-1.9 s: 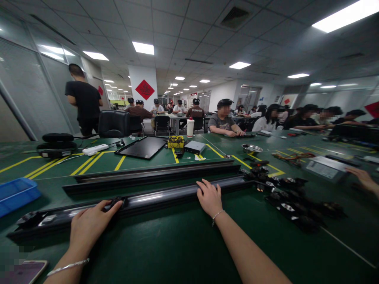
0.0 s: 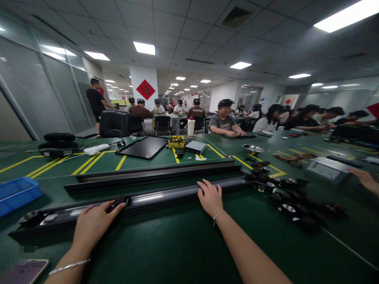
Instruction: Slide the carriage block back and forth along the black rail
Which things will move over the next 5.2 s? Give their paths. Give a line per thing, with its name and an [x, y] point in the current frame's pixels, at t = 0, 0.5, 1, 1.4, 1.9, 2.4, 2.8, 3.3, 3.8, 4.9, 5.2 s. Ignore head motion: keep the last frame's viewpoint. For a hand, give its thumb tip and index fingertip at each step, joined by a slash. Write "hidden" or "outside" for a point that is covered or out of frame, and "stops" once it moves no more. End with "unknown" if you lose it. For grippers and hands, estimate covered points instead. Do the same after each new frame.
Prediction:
small black carriage block: [120, 201] [121, 201] [122, 201] [122, 201] [123, 201] [124, 200] [124, 201] [125, 201] [128, 200] stops
left hand: [118, 208]/[118, 203] [115, 211]/[123, 202] [111, 212]/[121, 202] [110, 213]/[122, 203] [111, 213]/[123, 203] [113, 212]/[124, 203] [121, 208]/[122, 203] [118, 205]/[120, 205] [118, 205]/[122, 204] [120, 206]/[125, 203] [121, 206]/[125, 203]

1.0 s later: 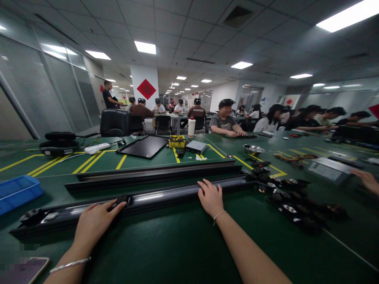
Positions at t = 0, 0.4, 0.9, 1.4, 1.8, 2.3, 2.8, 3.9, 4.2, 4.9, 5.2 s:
small black carriage block: [122, 200] [122, 200] [123, 200] [124, 199] [125, 200] [126, 200] [129, 199] [131, 199] stops
left hand: [112, 211]/[122, 201] [110, 212]/[122, 202] [112, 212]/[123, 203] [113, 211]/[124, 203] [121, 207]/[122, 202] [118, 204]/[120, 204] [119, 204]/[123, 203] [121, 205]/[126, 202] stops

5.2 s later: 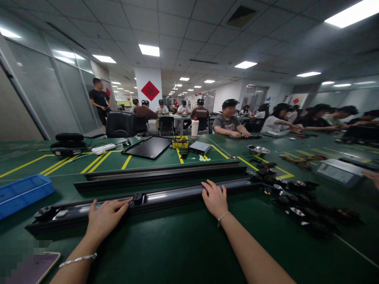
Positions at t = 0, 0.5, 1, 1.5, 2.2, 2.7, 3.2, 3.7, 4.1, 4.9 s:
left hand: [128, 205]/[131, 201] [129, 206]/[133, 200] [130, 205]/[134, 200] [130, 205]/[134, 199] [131, 206]/[135, 199] [131, 206]/[136, 199] [131, 206]/[136, 198] [134, 207]/[138, 199] [134, 207]/[138, 199] [137, 207]/[140, 199]

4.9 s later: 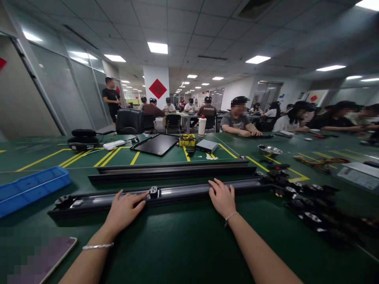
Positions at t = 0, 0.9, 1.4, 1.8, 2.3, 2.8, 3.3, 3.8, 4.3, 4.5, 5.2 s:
small black carriage block: [153, 192] [156, 192] [156, 191] [156, 191] [157, 192] [157, 191] [159, 191] stops
left hand: [145, 201]/[148, 193] [148, 203]/[151, 196] [148, 202]/[151, 196] [147, 203]/[150, 194] [147, 203]/[152, 191] [148, 204]/[153, 192] [150, 205]/[154, 193] stops

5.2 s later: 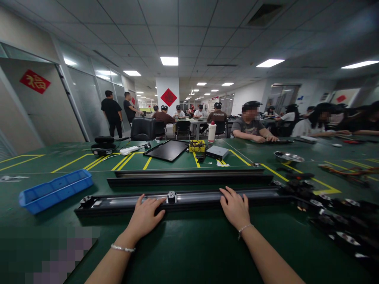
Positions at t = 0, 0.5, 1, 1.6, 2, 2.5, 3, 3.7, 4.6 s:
small black carriage block: [172, 196] [173, 196] [175, 196] [176, 196] [176, 196] [175, 197] [176, 196] [181, 196] [182, 195]
right hand: [223, 196]/[220, 190] [223, 196]/[221, 190] [223, 196]/[220, 190] [223, 196]/[220, 190] [223, 196]/[221, 190] [188, 215]/[181, 202] [185, 212]/[180, 202] [188, 211]/[184, 201] [191, 210]/[185, 203]

